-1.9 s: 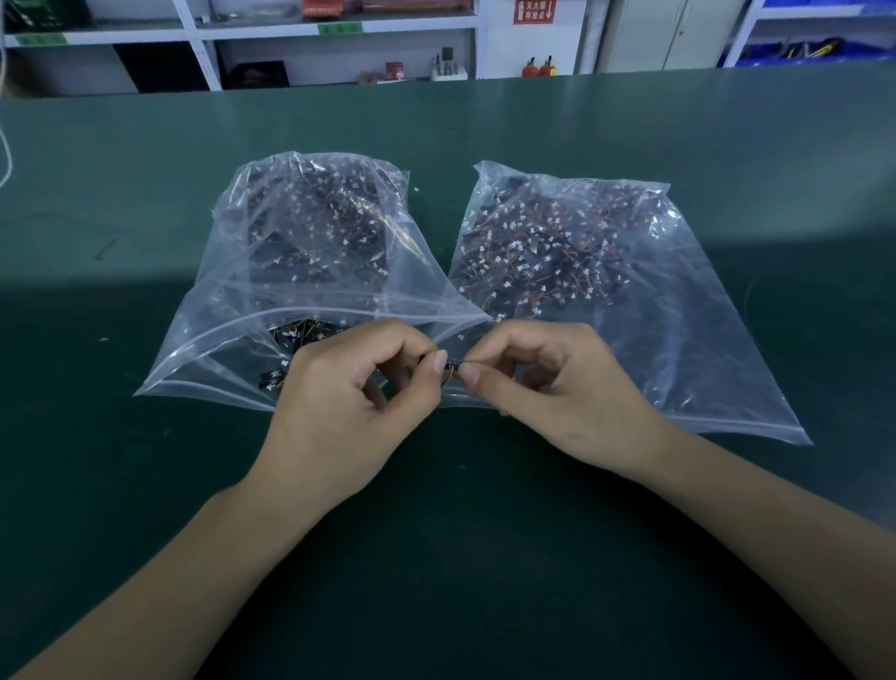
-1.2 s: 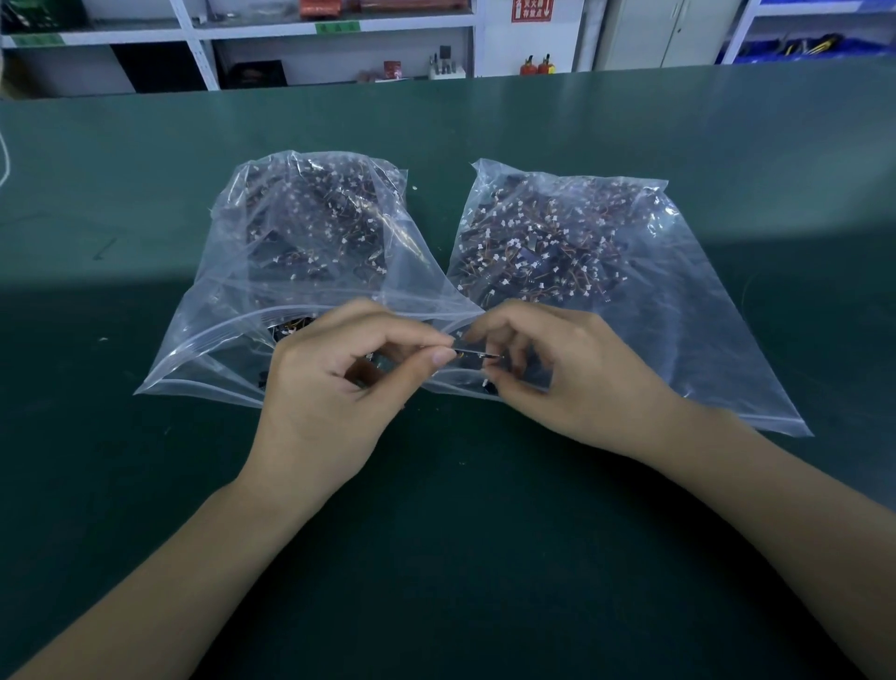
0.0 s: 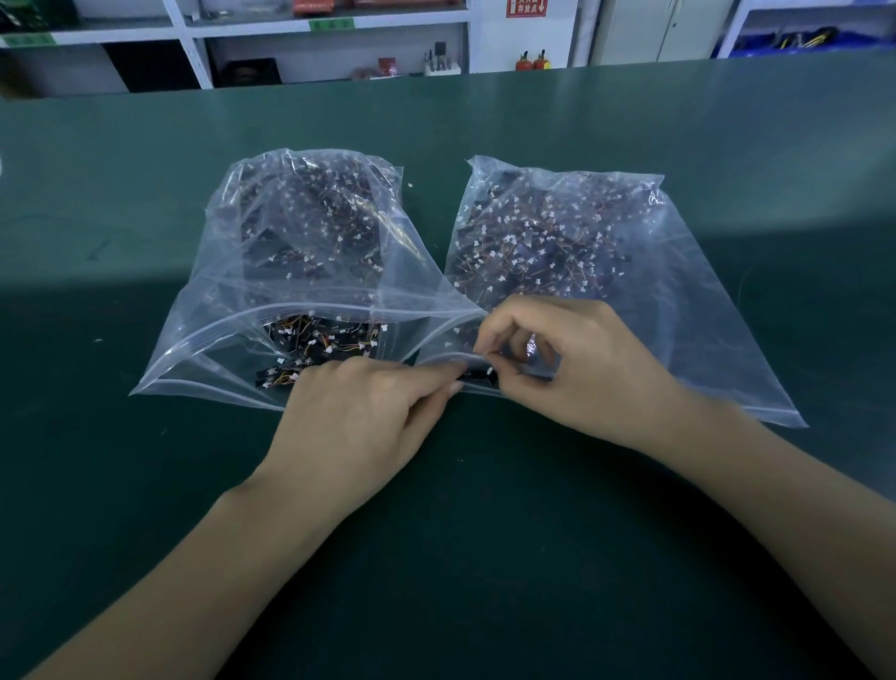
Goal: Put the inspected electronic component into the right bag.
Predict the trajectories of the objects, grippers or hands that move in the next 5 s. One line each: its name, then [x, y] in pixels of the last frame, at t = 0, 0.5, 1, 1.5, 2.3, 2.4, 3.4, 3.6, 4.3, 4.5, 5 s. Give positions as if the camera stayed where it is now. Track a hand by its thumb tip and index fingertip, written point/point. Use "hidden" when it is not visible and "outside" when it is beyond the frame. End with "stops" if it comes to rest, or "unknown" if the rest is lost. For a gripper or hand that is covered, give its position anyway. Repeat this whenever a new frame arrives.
small black wired circuit board: hidden hidden hidden [364, 336] [466, 348] [463, 347] [447, 358] [447, 358] [448, 357] [450, 362] [457, 373]
left hand: [455, 379]/[468, 378] [462, 389]/[462, 372] [379, 338]/[346, 360] [370, 342]/[380, 330] [452, 365]/[443, 362] [444, 350]/[438, 343] [421, 351]/[419, 378] [421, 356]/[419, 379] [423, 355]/[421, 378] [423, 357]/[421, 379] [430, 356]/[442, 363]
right hand: [501, 360]/[488, 350] [500, 360]/[490, 352] [503, 367]/[487, 353] [499, 374]/[478, 359] [479, 352]/[479, 345] [477, 352]/[474, 346] [470, 361]/[459, 369] [470, 362]/[459, 371] [472, 363]/[464, 373] [468, 368]/[465, 374] [504, 374]/[480, 341]

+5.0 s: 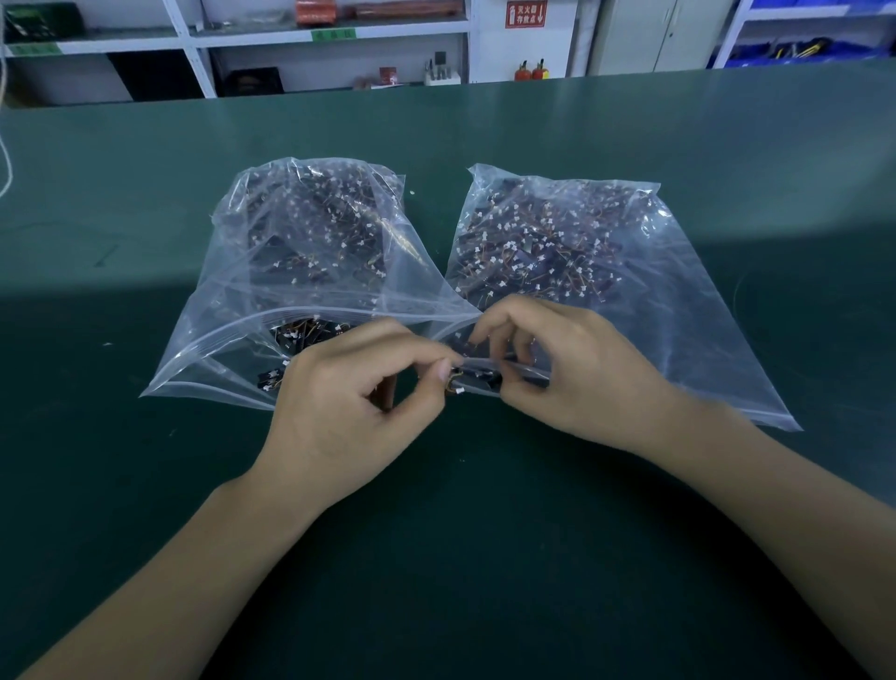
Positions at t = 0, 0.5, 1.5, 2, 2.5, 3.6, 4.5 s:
small black wired circuit board: [459, 374] [475, 376] [482, 381] [482, 381] [482, 381] hidden hidden
small black wired circuit board: hidden hidden hidden [362, 360] [370, 345] [449, 337] [447, 363]
left hand: [433, 358]/[445, 365] [437, 362]/[430, 380] [386, 348]/[344, 364] [383, 364]/[383, 350] [379, 345]/[387, 347] [424, 337]/[415, 349] [425, 356]/[418, 378]
right hand: [504, 376]/[481, 344] [507, 366]/[480, 336] [502, 380]/[476, 352] [505, 380]/[478, 352] [490, 373]/[476, 345] [478, 357]/[479, 360] [469, 372]/[470, 376]

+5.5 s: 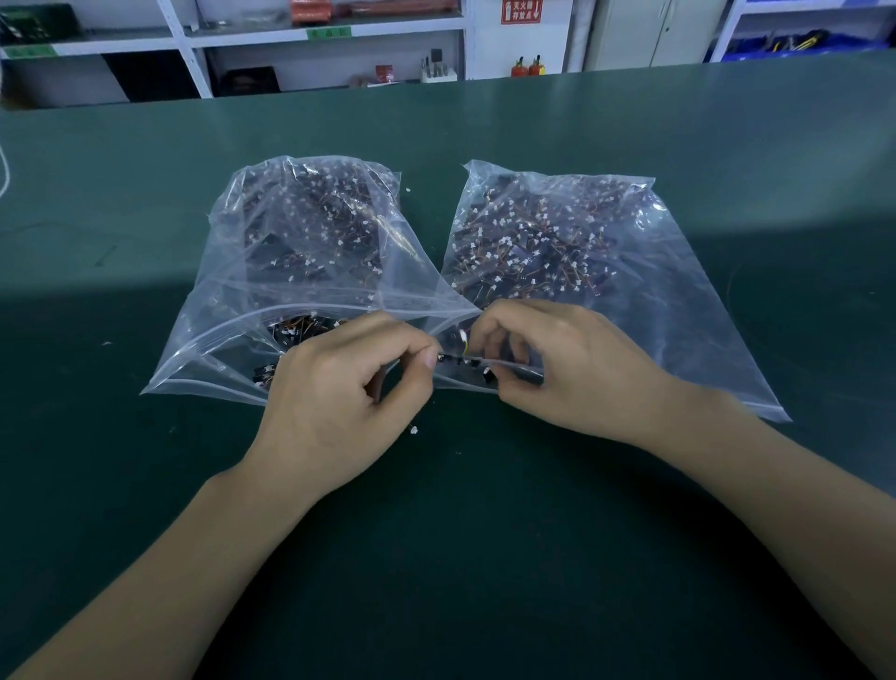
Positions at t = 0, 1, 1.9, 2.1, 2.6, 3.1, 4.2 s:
small black wired circuit board: [412, 428] [412, 428] [480, 383] [478, 379] [466, 356] [456, 349] [451, 350]
left hand: [419, 348]/[423, 364] [440, 358]/[402, 386] [462, 378]/[431, 387] [462, 374]/[444, 372] [433, 334]/[422, 342] [423, 320]/[413, 345] [434, 349]/[415, 389]
right hand: [505, 375]/[481, 352] [502, 375]/[480, 353] [491, 324]/[496, 349] [476, 326]/[474, 367] [476, 330]/[489, 366] [467, 353]/[475, 363] [467, 353]/[462, 370]

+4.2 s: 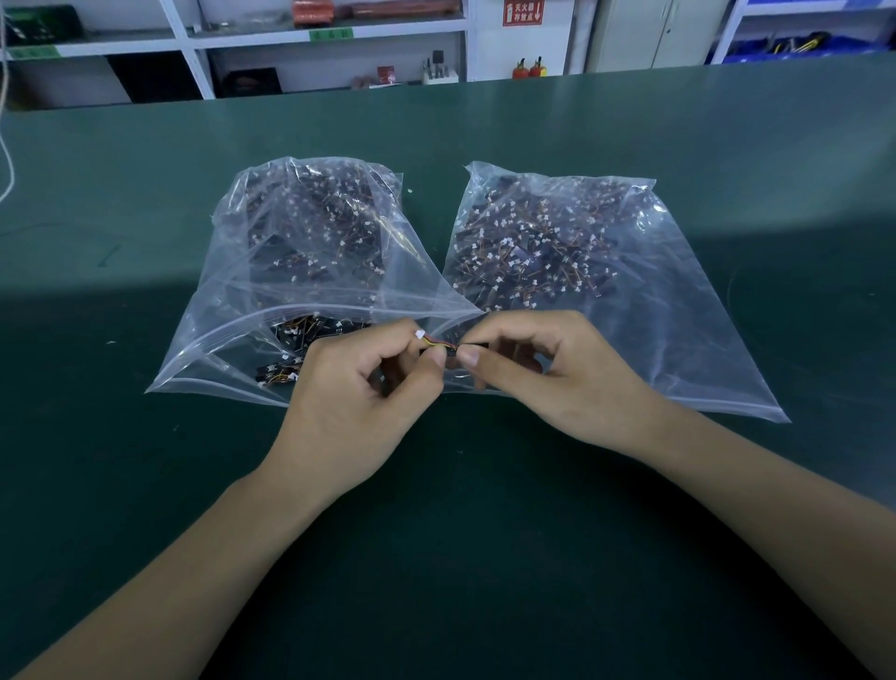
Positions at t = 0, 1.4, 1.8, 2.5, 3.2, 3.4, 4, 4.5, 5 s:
small black wired circuit board: [452, 349] [455, 334] [476, 360] [476, 370] [480, 370] [480, 370] hidden hidden hidden
small black wired circuit board: hidden hidden hidden hidden [372, 351] [374, 358] [445, 347] [458, 331] [459, 332]
left hand: [435, 349]/[416, 388] [417, 333]/[423, 350] [443, 356]/[441, 356] [465, 374]/[471, 373] [388, 354]/[370, 348] [389, 356]/[368, 359] [431, 340]/[427, 347] [438, 340]/[448, 318] [441, 342]/[430, 332]
right hand: [467, 353]/[463, 370] [497, 377]/[470, 343] [506, 353]/[479, 328] [502, 361]/[473, 337] [501, 361]/[473, 341] [493, 365]/[473, 341] [462, 352]/[463, 330] [474, 342]/[473, 336] [472, 339]/[477, 332]

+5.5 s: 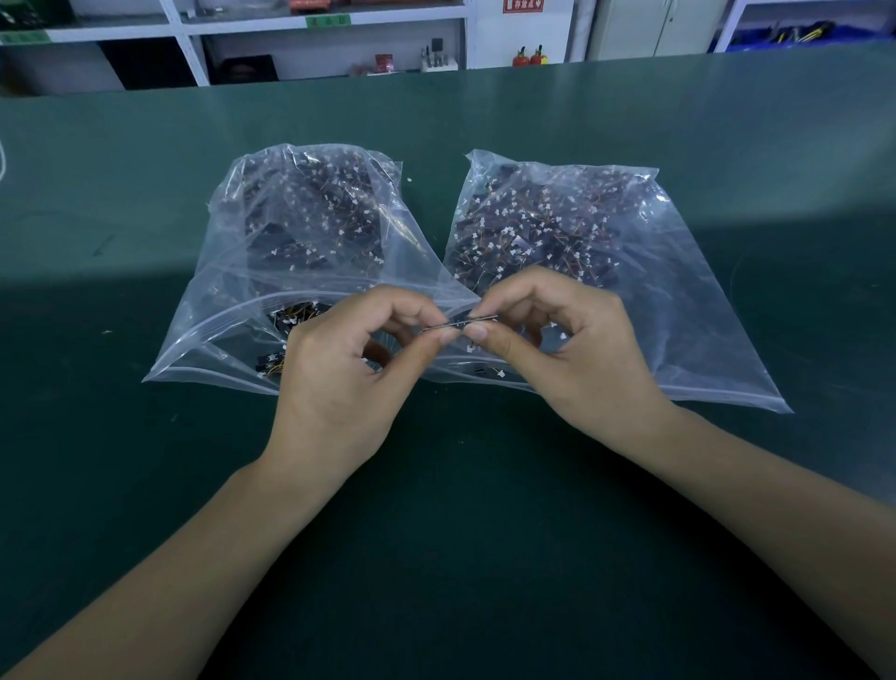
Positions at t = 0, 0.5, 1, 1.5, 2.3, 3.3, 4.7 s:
small black wired circuit board: [461, 322] [461, 325] [449, 301] [484, 352] [477, 357] [475, 358] hidden
left hand: [441, 329]/[435, 323] [442, 329]/[436, 325] [414, 305]/[423, 299] [447, 355]/[450, 348] [456, 372]/[470, 360] [357, 325]/[359, 331] [429, 321]/[428, 352]
right hand: [471, 329]/[479, 320] [474, 330]/[479, 322] [488, 368]/[466, 306] [506, 355]/[481, 309] [501, 349]/[475, 322] [496, 356]/[475, 330] [474, 330]/[472, 351]

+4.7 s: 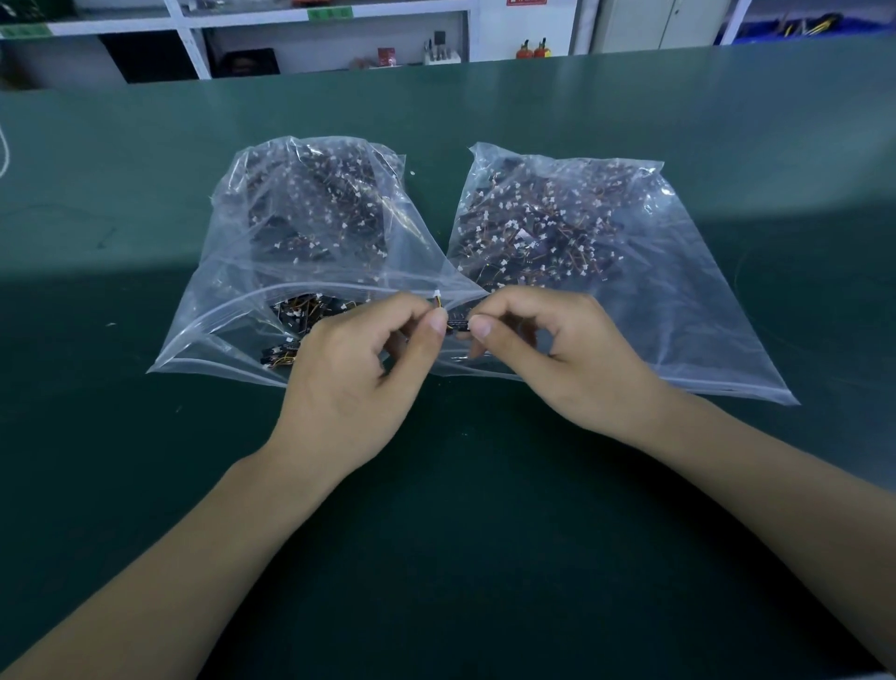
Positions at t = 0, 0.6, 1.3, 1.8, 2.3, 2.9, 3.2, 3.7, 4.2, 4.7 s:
small black wired circuit board: [456, 325] [460, 325] [461, 325] [461, 328] [433, 313] [476, 346] [481, 347] [483, 342] hidden hidden
left hand: [433, 313]/[433, 344] [437, 325]/[433, 353] [437, 322]/[433, 350] [440, 327]/[433, 353] [423, 317]/[424, 339] [448, 353]/[453, 354] [466, 359]/[458, 357] [435, 321]/[389, 371] [383, 344]/[330, 356] [403, 321]/[368, 342]
right hand: [479, 322]/[476, 344] [479, 317]/[479, 343] [480, 320]/[477, 340] [479, 326]/[476, 347] [501, 353]/[470, 314] [504, 341]/[475, 313] [505, 342]/[473, 315] [505, 342]/[478, 315] [502, 347]/[475, 326] [486, 372]/[463, 339]

